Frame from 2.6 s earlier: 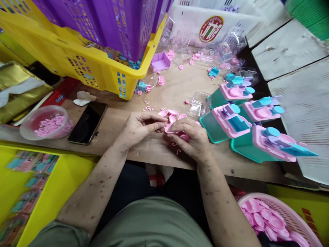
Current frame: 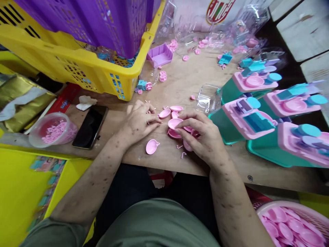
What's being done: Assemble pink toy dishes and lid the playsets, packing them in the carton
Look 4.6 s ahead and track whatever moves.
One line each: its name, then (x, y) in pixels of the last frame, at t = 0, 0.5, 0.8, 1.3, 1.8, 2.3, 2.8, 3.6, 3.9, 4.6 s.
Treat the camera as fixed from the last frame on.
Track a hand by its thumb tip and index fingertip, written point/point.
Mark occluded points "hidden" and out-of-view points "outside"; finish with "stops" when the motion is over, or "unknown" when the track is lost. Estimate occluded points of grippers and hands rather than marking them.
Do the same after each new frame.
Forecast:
pink oval toy dish: (175, 123) (173, 126) (179, 131) (171, 134) (170, 139) (172, 141) (140, 130) (139, 133) stops
left hand: (159, 123)/(160, 124) (161, 115)/(155, 115) (158, 122)/(155, 117) (160, 123)/(160, 116) (164, 133)/(165, 129) (165, 141)/(164, 139) (139, 130)/(138, 130) (147, 114)/(147, 114) (151, 116)/(152, 115) (152, 116)/(155, 113)
right hand: (175, 130)/(176, 130) (175, 132)/(174, 129) (170, 137)/(172, 136) (169, 142)/(174, 140) (169, 148)/(171, 147) (170, 147)/(171, 146) (176, 131)/(177, 127) (180, 127)/(179, 126) (173, 133)/(169, 133) (170, 136)/(166, 135)

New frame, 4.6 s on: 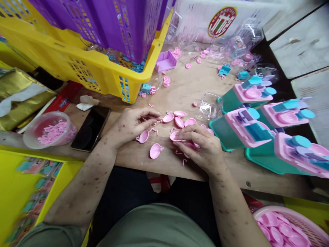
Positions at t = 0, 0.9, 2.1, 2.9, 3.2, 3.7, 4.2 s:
pink oval toy dish: (177, 137) (174, 141) (143, 115) (143, 110) stops
pink oval toy dish: hidden hidden (178, 137) (176, 143) stops
left hand: (158, 121)/(161, 118) (168, 140)/(171, 142) (141, 114)/(143, 112) (170, 137)/(172, 135) (172, 139)/(172, 136) (170, 136)/(172, 135) (175, 144)/(171, 142)
right hand: (175, 141)/(173, 140) (174, 144)/(169, 143) (174, 140)/(178, 139) (173, 149)/(171, 147) (173, 148)/(171, 148) stops

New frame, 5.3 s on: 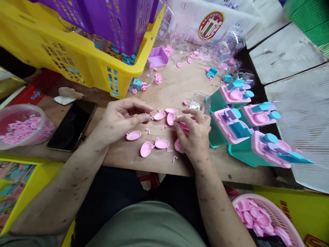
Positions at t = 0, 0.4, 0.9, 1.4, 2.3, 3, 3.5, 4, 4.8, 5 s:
pink oval toy dish: hidden (178, 127) (170, 132) (164, 134) (163, 137) (145, 120) hidden hidden hidden hidden
pink oval toy dish: (171, 119) (171, 119) (171, 119) (171, 119) (171, 119) (171, 119) (165, 131) (175, 130) (171, 132) (171, 130)
left hand: (154, 117)/(151, 112) (154, 114)/(149, 111) (160, 120)/(152, 116) (160, 131)/(161, 127) (161, 137)/(159, 134) (140, 118)/(139, 115) (138, 120)/(142, 117) (146, 122)/(146, 120) (155, 130)/(155, 121) (159, 127)/(159, 126)
right hand: (175, 123)/(174, 123) (171, 125)/(170, 125) (164, 134)/(165, 129) (163, 137)/(159, 133) (162, 142)/(160, 141) (163, 138)/(166, 121) (163, 134)/(166, 134) (172, 132)/(177, 133) (166, 136)/(170, 135) (168, 135)/(164, 135)

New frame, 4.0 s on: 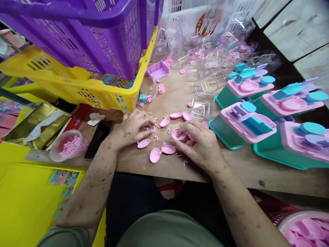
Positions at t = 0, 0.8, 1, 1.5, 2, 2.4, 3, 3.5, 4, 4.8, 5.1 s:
pink oval toy dish: (178, 134) (174, 137) (173, 135) (170, 138) (171, 142) (155, 126) hidden hidden hidden hidden hidden
pink oval toy dish: (165, 122) (165, 122) (165, 122) (165, 122) (165, 122) (165, 122) (165, 124) (170, 112) (166, 117) (164, 121) (166, 122)
left hand: (153, 130)/(153, 128) (156, 136)/(157, 129) (159, 134)/(159, 132) (164, 138)/(162, 135) (165, 142)/(162, 141) (149, 129)/(148, 127) (156, 123)/(159, 122) (157, 118)/(160, 117) (161, 112)/(159, 109) (161, 118)/(161, 114) (161, 116)/(160, 109)
right hand: (175, 137)/(179, 137) (170, 141)/(172, 140) (172, 140)/(166, 141) (168, 144)/(165, 142) (169, 147)/(164, 146) (172, 137)/(171, 122) (165, 125)/(165, 125) (169, 116)/(168, 116) (165, 122)/(164, 123) (163, 128)/(161, 127) (163, 128)/(163, 128)

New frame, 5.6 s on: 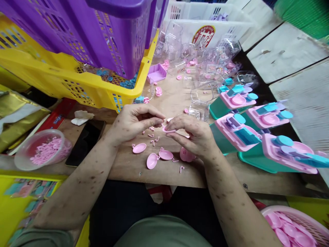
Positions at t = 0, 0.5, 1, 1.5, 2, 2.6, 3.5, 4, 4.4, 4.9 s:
pink oval toy dish: (169, 128) (171, 129) (169, 128) (127, 135) (132, 142) stops
pink oval toy dish: hidden hidden hidden (188, 155) (189, 145) (169, 123) (168, 125) (169, 124) (141, 138) hidden
left hand: (168, 122)/(164, 120) (172, 122)/(165, 121) (171, 126)/(163, 121) (136, 138)/(138, 138) (145, 130)/(146, 130) (165, 117)/(161, 114) (167, 121)/(163, 121) (172, 124)/(166, 124) (140, 133)/(142, 132) (167, 133)/(169, 135)
right hand: (166, 135)/(165, 134) (168, 134)/(168, 135) (164, 133)/(166, 126) (182, 157)/(176, 152) (188, 151)/(189, 132) (166, 126)/(165, 121) (168, 129)/(164, 130) (168, 129)/(164, 131) (188, 126)/(180, 120) (190, 160)/(188, 154)

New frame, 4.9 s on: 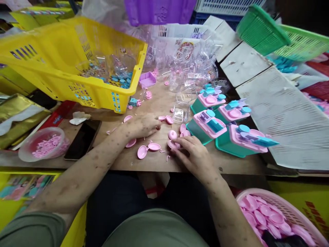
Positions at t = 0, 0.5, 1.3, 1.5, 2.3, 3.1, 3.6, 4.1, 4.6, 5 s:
pink oval toy dish: (174, 145) (170, 131) (157, 103) (158, 111) (157, 116) (157, 121) (152, 132) stops
pink oval toy dish: (169, 119) (169, 119) (169, 119) hidden hidden hidden (169, 118) (164, 113) (165, 116) (164, 117)
left hand: (155, 128)/(157, 130) (154, 121)/(159, 122) (153, 104)/(151, 103) (156, 107)/(153, 104) (152, 115)/(158, 116) (155, 122)/(154, 116) (150, 129)/(153, 128) (150, 119)/(151, 121) (151, 112)/(154, 109) (159, 113)/(158, 110)
right hand: (174, 147)/(171, 143) (172, 130)/(169, 125) (159, 105)/(162, 107) (153, 118)/(161, 110) (155, 121)/(158, 123) (152, 126)/(156, 124) (164, 119)/(159, 117) (157, 120)/(165, 120) (160, 122)/(163, 117) (161, 121)/(163, 118)

